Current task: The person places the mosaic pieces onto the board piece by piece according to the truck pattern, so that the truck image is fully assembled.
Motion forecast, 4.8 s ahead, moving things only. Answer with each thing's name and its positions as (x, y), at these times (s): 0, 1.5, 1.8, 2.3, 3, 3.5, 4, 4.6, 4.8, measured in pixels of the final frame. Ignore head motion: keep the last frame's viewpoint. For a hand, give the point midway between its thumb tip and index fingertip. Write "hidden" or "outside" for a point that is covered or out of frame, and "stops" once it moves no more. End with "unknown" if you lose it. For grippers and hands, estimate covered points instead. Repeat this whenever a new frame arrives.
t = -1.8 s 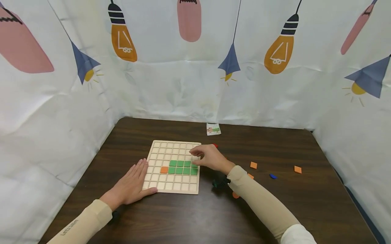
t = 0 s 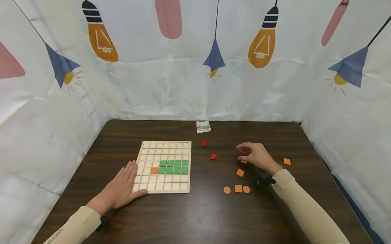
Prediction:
orange square tile: (244, 161) (238, 157) (230, 151) (210, 148) (186, 150) (173, 154) (165, 159) (157, 161) (155, 161)
right hand: (232, 154) (233, 157) (224, 153) (204, 150) (180, 151) (166, 156) (156, 161) (148, 163) (145, 164)

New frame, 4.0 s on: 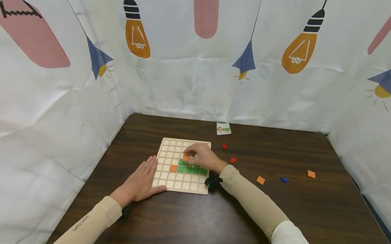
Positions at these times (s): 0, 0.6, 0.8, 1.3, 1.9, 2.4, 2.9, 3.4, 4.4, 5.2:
orange square tile: (186, 157) (177, 158) (175, 159) stops
right hand: (177, 159) (168, 160) (166, 160) (166, 162) (166, 162) (166, 161) (175, 156) (192, 150) (240, 149) (278, 157)

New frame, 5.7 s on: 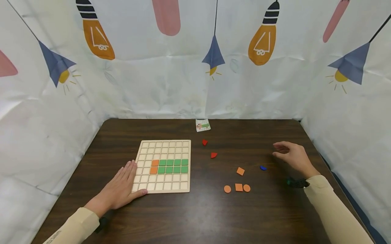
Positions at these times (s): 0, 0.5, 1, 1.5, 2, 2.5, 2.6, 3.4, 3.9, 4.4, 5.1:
orange square tile: hidden hidden (286, 159) (286, 160) (274, 153) (250, 144) (244, 142) (202, 141) (180, 145) (166, 151) (156, 155)
right hand: (270, 151) (278, 154) (282, 159) (282, 161) (271, 154) (246, 146) (241, 144) (197, 142) (174, 147) (158, 154) (147, 157)

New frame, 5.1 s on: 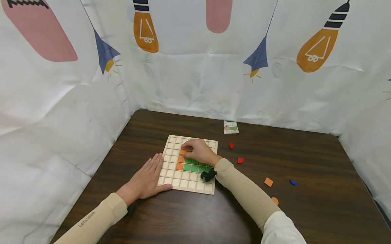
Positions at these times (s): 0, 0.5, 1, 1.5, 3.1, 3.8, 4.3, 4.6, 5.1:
red quarter-circle tile: (232, 146) (232, 146) (232, 146) (232, 146) (232, 146) (231, 145) (228, 144) (221, 143) (205, 144)
right hand: (175, 152) (175, 153) (176, 152) (193, 147) (226, 146) (225, 147) (221, 146) (214, 145) (199, 145)

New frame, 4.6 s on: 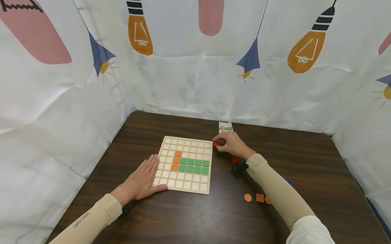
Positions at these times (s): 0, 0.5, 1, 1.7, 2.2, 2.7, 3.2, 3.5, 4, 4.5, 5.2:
red quarter-circle tile: (216, 144) (200, 145) (187, 147) (175, 152) (173, 152) stops
right hand: (209, 145) (194, 146) (180, 149) (167, 154) (165, 153) (163, 153) (163, 154) (163, 152) (173, 148) (191, 148) (219, 154)

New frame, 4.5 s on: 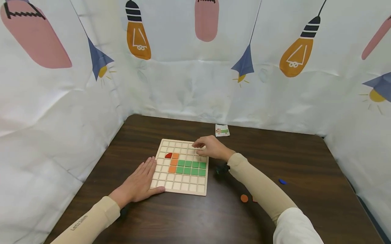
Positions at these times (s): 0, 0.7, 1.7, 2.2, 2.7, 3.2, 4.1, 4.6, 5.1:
right hand: (188, 150) (216, 156) (225, 163) (226, 162) (227, 160) (225, 162) (223, 166) (224, 166) (219, 162)

